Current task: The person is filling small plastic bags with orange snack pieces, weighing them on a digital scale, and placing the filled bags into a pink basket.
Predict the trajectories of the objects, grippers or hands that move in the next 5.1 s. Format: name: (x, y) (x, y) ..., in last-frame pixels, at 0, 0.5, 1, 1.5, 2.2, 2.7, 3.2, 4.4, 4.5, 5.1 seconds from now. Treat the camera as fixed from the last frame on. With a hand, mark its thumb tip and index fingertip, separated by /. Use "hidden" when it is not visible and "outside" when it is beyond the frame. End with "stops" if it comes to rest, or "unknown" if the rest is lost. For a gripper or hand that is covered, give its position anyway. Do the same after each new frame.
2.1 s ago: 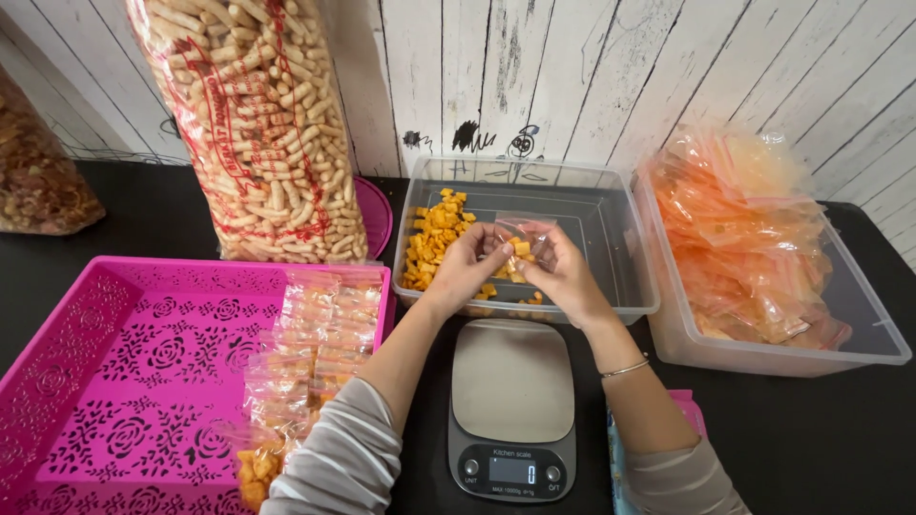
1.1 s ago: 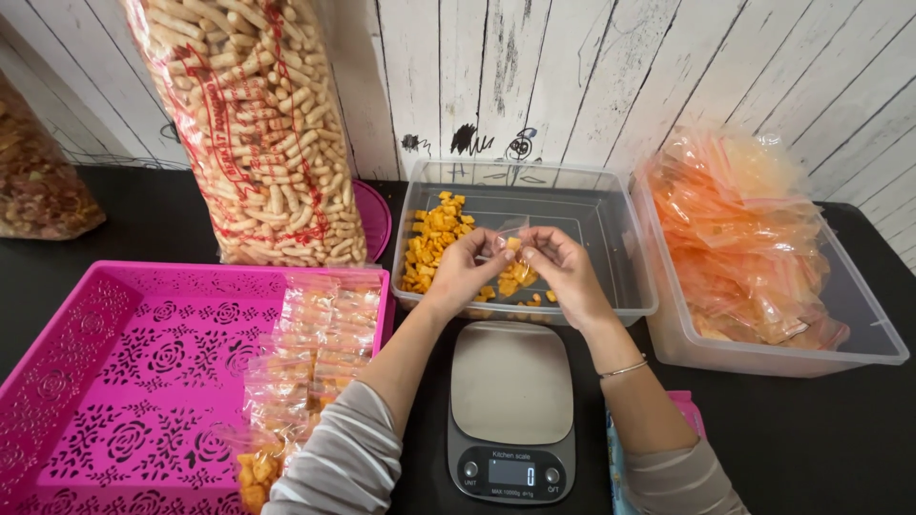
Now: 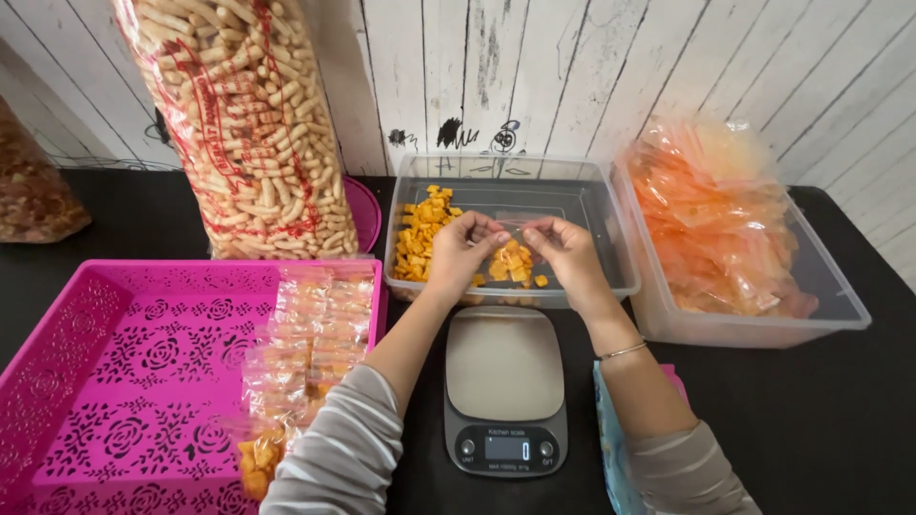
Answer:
small clear bag of orange snack pieces: (511, 256) (521, 290) (501, 350) (501, 350) (501, 350) (501, 350) (500, 351) (502, 242) (500, 238) (494, 239)
left hand: (510, 237)/(500, 229) (509, 265)/(503, 261) (485, 327)/(483, 316) (474, 321)/(475, 293) (453, 292)/(453, 280) (453, 294)/(456, 283) (462, 298)/(466, 285) (501, 235)/(496, 227) stops
right hand: (526, 231)/(525, 228) (532, 256)/(530, 252) (513, 316)/(514, 307) (532, 313)/(536, 297) (560, 300)/(559, 292) (532, 314)/(532, 303) (512, 323)/(517, 318) (504, 252)/(507, 230) (504, 239)/(503, 231) (501, 233)/(498, 230)

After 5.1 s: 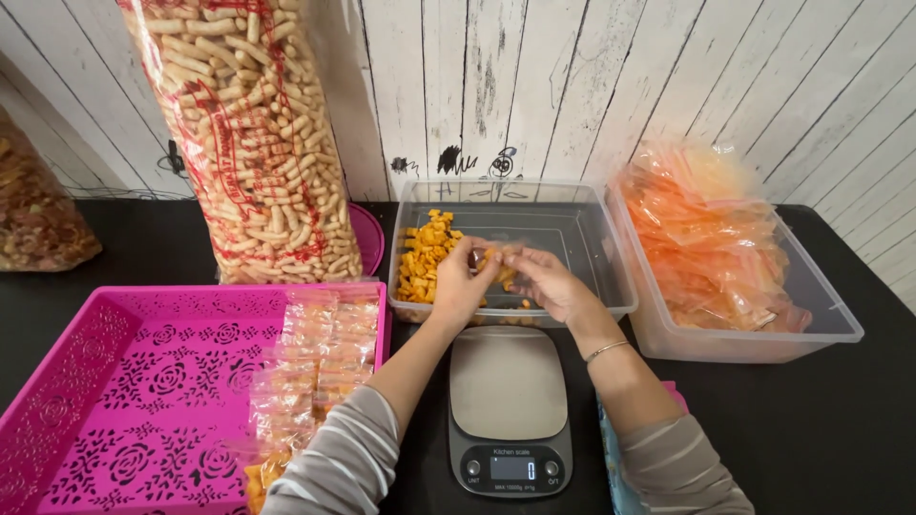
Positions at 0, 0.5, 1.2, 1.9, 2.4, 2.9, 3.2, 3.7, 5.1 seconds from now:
small clear bag of orange snack pieces: (497, 265) (499, 267) (498, 273) (496, 281) (498, 280) (503, 276) (501, 272) (499, 283) (504, 387)
left hand: (505, 256)/(494, 248) (501, 258)/(489, 243) (500, 265)/(491, 252) (500, 260)/(498, 258) (497, 265)/(500, 258) (495, 262)/(499, 259) (491, 264)/(494, 259) (510, 269)/(503, 259) (482, 361)/(482, 338)
right hand: (503, 259)/(500, 255) (507, 264)/(502, 252) (504, 262)/(502, 257) (502, 262)/(503, 265) (505, 249)/(504, 252) (512, 245)/(508, 238) (506, 254)/(508, 244) (504, 275)/(509, 253) (512, 357)/(515, 340)

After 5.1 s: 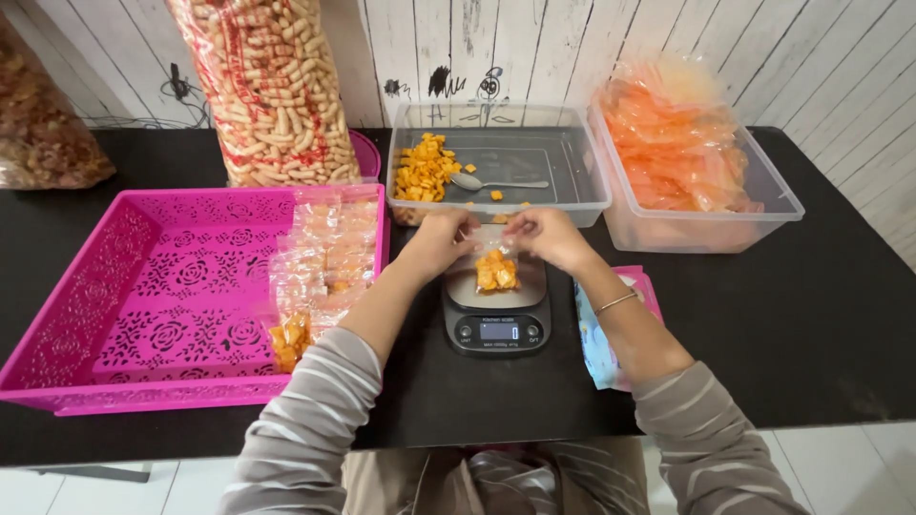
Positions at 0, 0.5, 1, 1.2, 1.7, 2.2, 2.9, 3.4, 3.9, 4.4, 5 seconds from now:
small clear bag of orange snack pieces: (495, 265) (496, 264) (496, 264) (496, 264) (496, 264) (496, 258) (502, 168) (497, 160) (488, 161) (493, 162) (491, 168)
left hand: (475, 247)/(475, 227) (470, 221)/(465, 212) (466, 219)/(464, 214) (466, 219)/(463, 214) (468, 221)/(464, 215) (480, 221)/(474, 205) (503, 175)/(487, 165) (491, 158)/(497, 145) (476, 162)/(475, 146) (485, 165)/(469, 149) (481, 174)/(472, 154)
right hand: (502, 242)/(505, 229) (531, 218)/(534, 215) (530, 220)/(531, 216) (527, 221)/(527, 217) (511, 238)/(509, 227) (500, 229)/(503, 223) (509, 159)/(513, 147) (505, 141)/(504, 132) (504, 144)/(505, 136) (495, 154)/(498, 138) (492, 161)/(495, 141)

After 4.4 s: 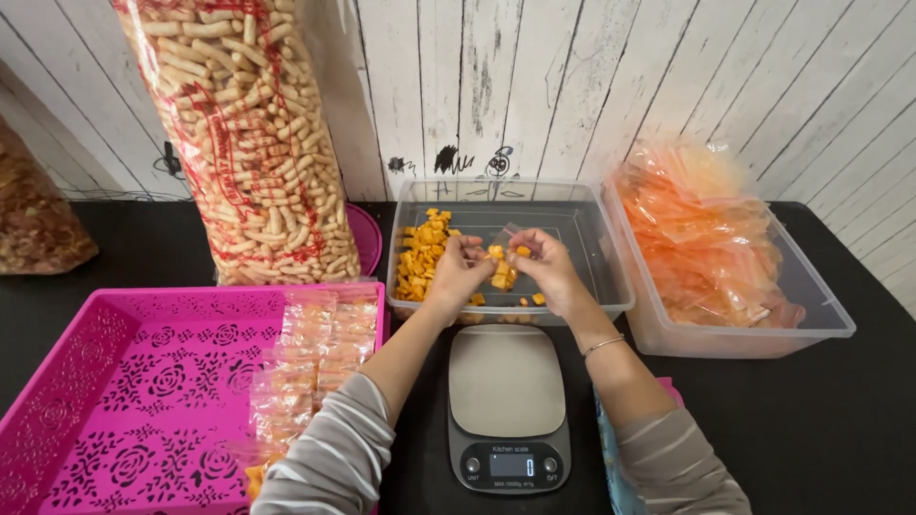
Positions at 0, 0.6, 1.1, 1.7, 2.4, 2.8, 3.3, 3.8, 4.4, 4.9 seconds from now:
small clear bag of orange snack pieces: (502, 263) (501, 268) (501, 269) (497, 272) (499, 276) (494, 272) (503, 268) (500, 280) (504, 346) (502, 376)
left hand: (494, 263)/(476, 243) (489, 270)/(479, 247) (496, 264)/(490, 256) (490, 255)/(489, 265) (500, 260)/(498, 260) (488, 252)/(492, 246) (527, 287)/(510, 248) (500, 260)/(498, 260) (484, 325)/(476, 320) (483, 358)/(479, 347)
right hand: (505, 257)/(509, 238) (501, 263)/(505, 239) (496, 264)/(502, 242) (501, 258)/(501, 246) (502, 261)/(507, 259) (507, 252)/(506, 251) (507, 255)/(510, 241) (510, 267)/(510, 261) (512, 335)/(517, 329) (515, 360)/(519, 349)

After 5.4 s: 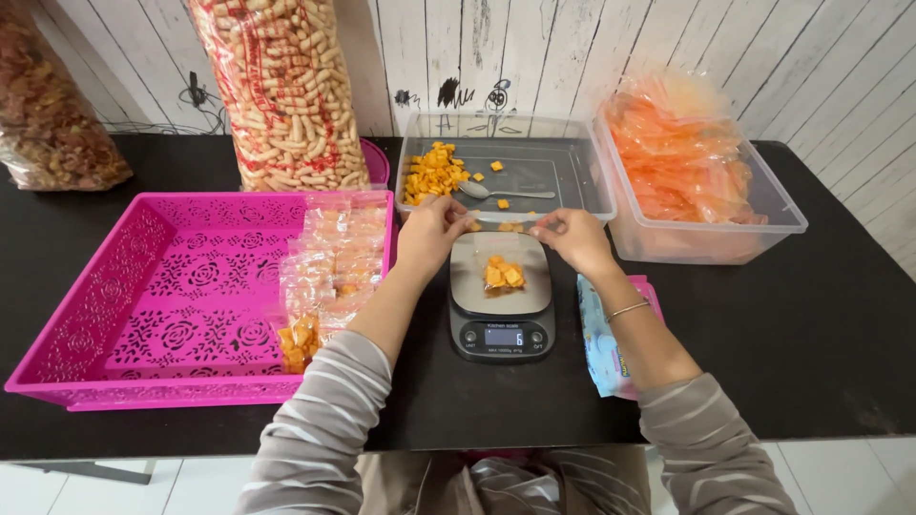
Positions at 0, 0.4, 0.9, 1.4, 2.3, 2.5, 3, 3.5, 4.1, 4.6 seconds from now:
small clear bag of orange snack pieces: (502, 269) (502, 269) (502, 269) (502, 269) (496, 253) (492, 240) (482, 220) (335, 256) (296, 343) (305, 344)
left hand: (468, 225)/(463, 215) (465, 222)/(461, 219) (468, 224)/(462, 222) (469, 223)/(462, 222) (492, 230)/(488, 222) (495, 226)/(491, 219) (470, 197)/(468, 195) (311, 215)/(313, 220) (261, 321)/(272, 324) (277, 328)/(285, 331)
right hand: (535, 232)/(540, 227) (538, 235)/(541, 229) (537, 232)/(538, 226) (529, 235)/(527, 228) (497, 229)/(497, 220) (504, 224)/(504, 217) (512, 199)/(513, 192) (366, 230)/(364, 216) (311, 331)/(314, 310) (315, 306)/(323, 301)

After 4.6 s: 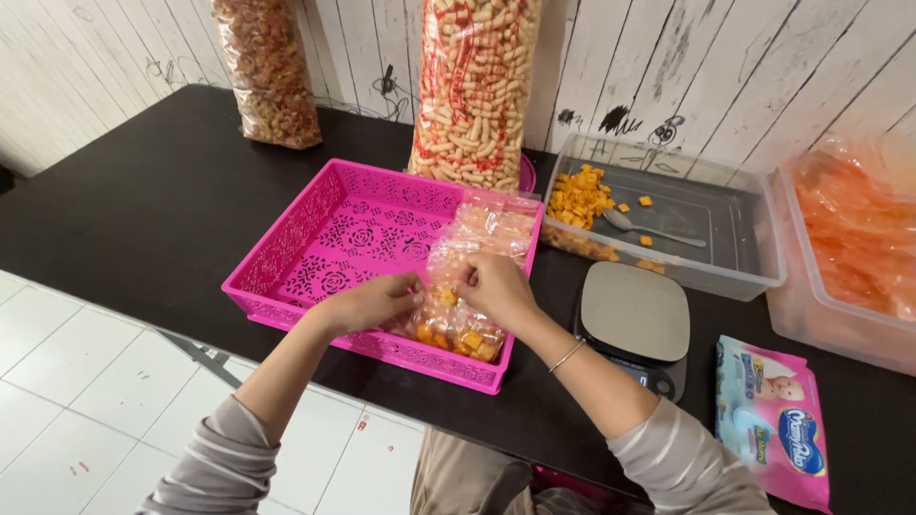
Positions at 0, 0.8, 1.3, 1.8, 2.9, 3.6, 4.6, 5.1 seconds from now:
small clear bag of orange snack pieces: (437, 319) (429, 320) (430, 320) (428, 318) (433, 322) (425, 322) (470, 310) (470, 310)
left hand: (419, 298)/(422, 302) (434, 323)/(429, 303) (430, 305)/(429, 289) (440, 307)/(436, 298) (430, 352)/(444, 297) (433, 309)/(436, 298) (599, 213)/(596, 199) (814, 271)/(824, 258)
right hand: (454, 288)/(461, 286) (446, 317)/(455, 309) (446, 301)/(453, 297) (445, 311)/(454, 301) (432, 343)/(447, 310) (443, 320)/(454, 301) (629, 212)/(635, 210) (873, 252)/(886, 251)

